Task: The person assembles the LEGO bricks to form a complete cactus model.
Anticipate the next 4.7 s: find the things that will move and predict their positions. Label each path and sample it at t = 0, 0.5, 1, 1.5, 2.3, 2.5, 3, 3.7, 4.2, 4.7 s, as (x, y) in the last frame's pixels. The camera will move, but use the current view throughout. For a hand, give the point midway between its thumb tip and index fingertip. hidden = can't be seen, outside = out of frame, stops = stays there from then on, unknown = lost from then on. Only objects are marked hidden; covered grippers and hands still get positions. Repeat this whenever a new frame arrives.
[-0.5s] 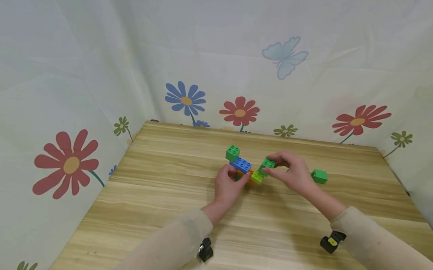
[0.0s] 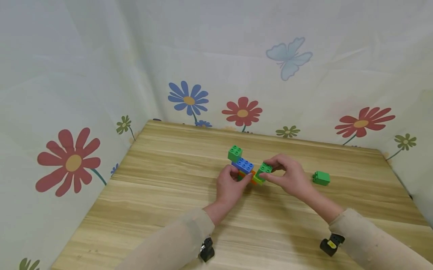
right hand: (257, 170) (257, 170) (257, 170) (256, 171) (254, 171) (254, 171) (256, 172) (255, 171) (257, 169) (279, 162)

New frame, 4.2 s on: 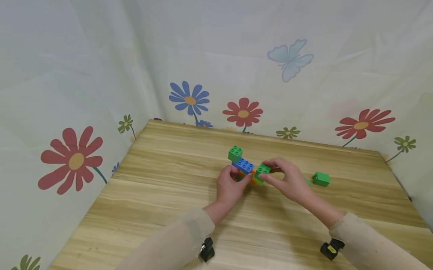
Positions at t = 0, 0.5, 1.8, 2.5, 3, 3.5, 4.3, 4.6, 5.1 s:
green square LEGO brick: (309, 183) (309, 183) (302, 182) (297, 174) (292, 174) stops
right hand: (257, 169) (279, 163) (293, 181) (291, 172) (284, 172) (282, 173) (282, 173) (282, 172) (285, 175)

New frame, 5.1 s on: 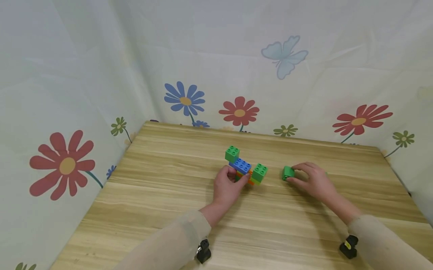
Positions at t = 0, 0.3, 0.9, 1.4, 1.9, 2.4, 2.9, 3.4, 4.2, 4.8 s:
green square LEGO brick: (288, 173) (289, 175) (288, 177) (288, 177) (290, 176) (291, 178) (290, 177) (282, 171) stops
right hand: (284, 174) (287, 177) (287, 176) (280, 174) (283, 175) (281, 176) (279, 176) (275, 168) stops

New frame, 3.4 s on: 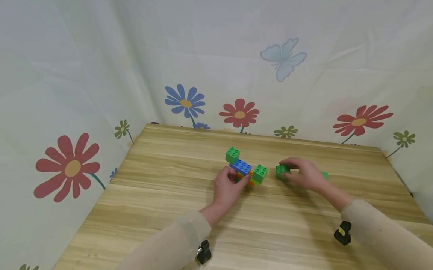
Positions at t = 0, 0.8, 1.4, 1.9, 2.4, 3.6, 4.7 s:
green square LEGO brick: (282, 172) (280, 172) (280, 173) (280, 172) (281, 172) (269, 154) (249, 159)
right hand: (275, 169) (276, 171) (274, 170) (273, 167) (274, 169) (263, 153) (243, 157)

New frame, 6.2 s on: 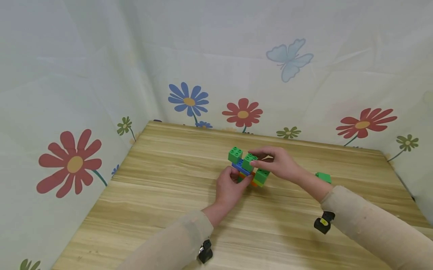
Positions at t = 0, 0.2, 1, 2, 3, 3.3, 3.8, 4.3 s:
right hand: (246, 157) (245, 158) (245, 161) (271, 157) (303, 160) (307, 164) (309, 172) (309, 176)

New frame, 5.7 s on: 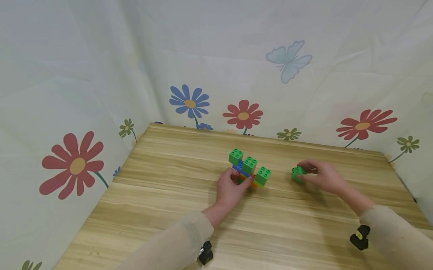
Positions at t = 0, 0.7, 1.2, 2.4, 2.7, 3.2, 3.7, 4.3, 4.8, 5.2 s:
green square LEGO brick: (298, 174) (285, 172) (287, 174) (288, 175) (289, 176) (287, 170) (278, 157) (261, 150) (254, 153) (253, 156)
right hand: (291, 170) (281, 170) (283, 173) (281, 171) (280, 172) (280, 167) (272, 153) (255, 147) (248, 151) (246, 155)

